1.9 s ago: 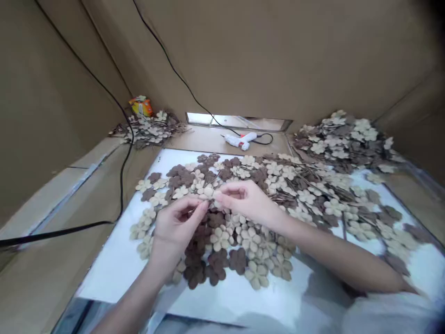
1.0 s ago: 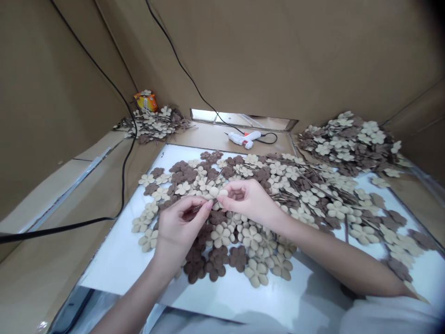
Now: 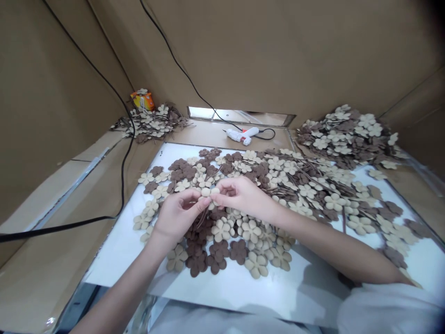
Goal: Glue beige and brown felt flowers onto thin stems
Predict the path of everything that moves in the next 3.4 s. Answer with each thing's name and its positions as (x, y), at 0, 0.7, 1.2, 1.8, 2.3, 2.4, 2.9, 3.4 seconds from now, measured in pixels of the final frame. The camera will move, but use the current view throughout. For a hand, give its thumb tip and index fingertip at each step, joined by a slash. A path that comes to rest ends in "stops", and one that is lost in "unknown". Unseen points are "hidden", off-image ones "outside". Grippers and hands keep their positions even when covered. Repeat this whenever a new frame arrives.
beige felt flower with brown stems: (207, 193) (199, 194) (198, 199) (223, 246) (224, 242) stops
left hand: (212, 198)/(206, 206) (199, 197)/(194, 206) (198, 204)/(192, 209) (217, 257)/(220, 253) (220, 250)/(222, 249) stops
right hand: (213, 200)/(216, 204) (212, 217)/(207, 218) (246, 205)/(236, 216) (224, 226)/(220, 213) (225, 222)/(228, 226) (226, 222)/(230, 226) (230, 215)/(230, 216) (228, 213)/(220, 211)

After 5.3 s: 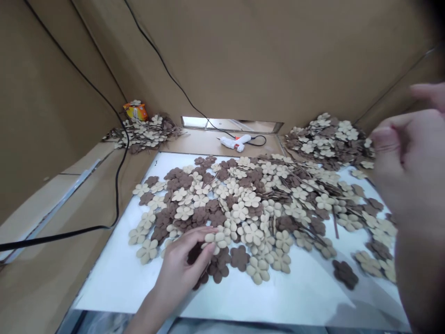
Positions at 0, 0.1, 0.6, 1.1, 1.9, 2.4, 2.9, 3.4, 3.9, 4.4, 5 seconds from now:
beige felt flower with brown stems: (216, 239) (210, 232) (238, 183) (258, 180) (257, 177) (251, 172) (239, 163) (208, 162) (183, 172) (185, 172) (187, 174)
white hot glue gun: (235, 143) (235, 143) (235, 143) (235, 143) (235, 143) (235, 143) (235, 143) (235, 143) (232, 144) (244, 129) (250, 169)
left hand: (210, 245)/(215, 242) (206, 231)/(207, 236) (238, 185)/(231, 193) (253, 182)/(252, 191) (259, 182)/(254, 186) (254, 173)/(248, 181) (243, 164)/(235, 172) (215, 164)/(211, 171) (189, 171)/(186, 179) (188, 176)/(187, 180) (187, 175)/(187, 181)
right hand: (378, 135)/(355, 140) (350, 145)/(335, 152) (255, 186)/(244, 186) (267, 185)/(260, 189) (275, 178)/(265, 191) (268, 188)/(265, 203) (293, 164)/(295, 182) (274, 174)/(274, 182) (243, 140)/(234, 137) (248, 137)/(242, 126) (245, 164)/(240, 162)

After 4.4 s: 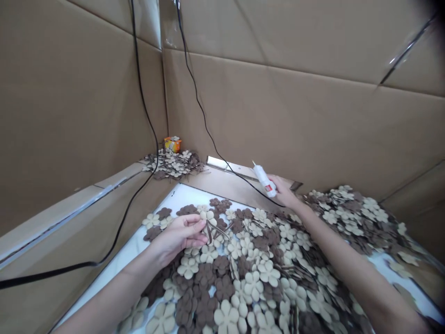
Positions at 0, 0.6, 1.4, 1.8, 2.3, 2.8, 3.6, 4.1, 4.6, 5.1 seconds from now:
beige felt flower with brown stems: (207, 218) (209, 222) (210, 226) (210, 226) (208, 222) (206, 216) (196, 210) (196, 209) (201, 212) (203, 217)
white hot glue gun: (266, 182) (279, 236) (265, 248) (264, 246) (256, 230) (254, 216) (261, 215) (263, 203) stops
left hand: (209, 223)/(206, 226) (209, 224)/(206, 229) (208, 230)/(205, 237) (208, 231)/(203, 239) (208, 228)/(203, 235) (207, 225)/(203, 232) (199, 217)/(193, 221) (198, 216)/(193, 218) (204, 216)/(201, 223) (206, 218)/(205, 221)
right hand: (269, 190)/(264, 179) (274, 230)/(267, 224) (263, 230)/(260, 232) (263, 230)/(261, 231) (264, 236)/(263, 232) (258, 236)/(264, 234) (279, 204)/(267, 201) (276, 197)/(266, 198) (207, 235)/(209, 209) (214, 234)/(214, 209)

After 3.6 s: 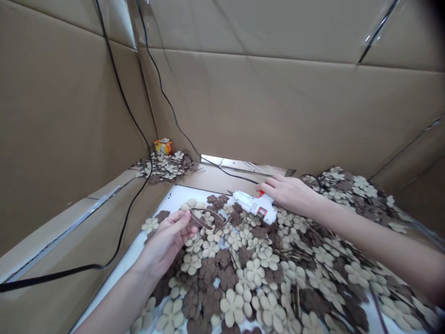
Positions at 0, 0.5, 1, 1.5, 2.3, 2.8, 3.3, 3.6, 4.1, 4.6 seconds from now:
beige felt flower with brown stems: (191, 209) (190, 208) (196, 210) (198, 214) (199, 216) (200, 219) (208, 220) (210, 219) (213, 225) (211, 222)
white hot glue gun: (256, 205) (259, 194) stops
left hand: (195, 215)/(189, 219) (193, 214)/(189, 216) (200, 213)/(197, 220) (202, 215)/(202, 218) (205, 219)/(202, 226) (203, 220)/(202, 226) (213, 222)/(211, 228) (212, 223)/(212, 230) (216, 225)/(213, 235) (212, 225)/(209, 231)
right hand: (272, 192)/(260, 191) (270, 186)/(261, 188) (203, 231)/(204, 205) (211, 229)/(209, 205) (221, 219)/(221, 219) (233, 225)/(236, 229) (213, 228)/(212, 206) (213, 228)/(210, 203) (218, 233)/(212, 207) (220, 235)/(213, 212)

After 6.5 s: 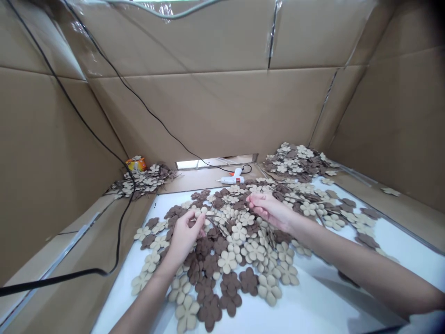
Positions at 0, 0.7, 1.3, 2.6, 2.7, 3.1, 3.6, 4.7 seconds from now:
beige felt flower with brown stems: (200, 215) (210, 220) (230, 224) (207, 214) (208, 213) (207, 213) stops
left hand: (207, 214)/(202, 223) (216, 219)/(211, 228) (233, 222)/(226, 231) (209, 212)/(207, 222) (210, 212)/(208, 223) (209, 212)/(208, 221) (209, 211)/(207, 221) (207, 212)/(205, 224)

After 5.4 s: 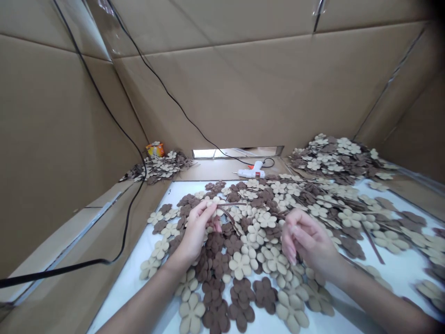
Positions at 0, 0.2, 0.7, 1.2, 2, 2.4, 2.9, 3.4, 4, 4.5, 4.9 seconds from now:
beige felt flower with brown stems: (213, 204) (212, 203) (213, 204) (219, 210) (215, 205) (215, 205) (218, 207) (207, 251) (199, 199) (211, 204) (213, 210)
left hand: (217, 204)/(220, 213) (217, 204)/(219, 213) (217, 204)/(219, 213) (222, 208)/(218, 220) (219, 205)/(219, 215) (219, 204)/(219, 214) (224, 205)/(219, 214) (210, 253)/(205, 261) (203, 199)/(198, 206) (216, 204)/(210, 213) (219, 212)/(213, 208)
right hand: (289, 227)/(291, 232) (291, 226)/(296, 232) (296, 215)/(301, 230) (301, 212)/(300, 226) (293, 215)/(291, 231) (296, 212)/(296, 228) (291, 226)/(288, 232) (308, 232)/(307, 243) (306, 235)/(301, 247) (294, 237)/(289, 242) (280, 236)/(280, 235)

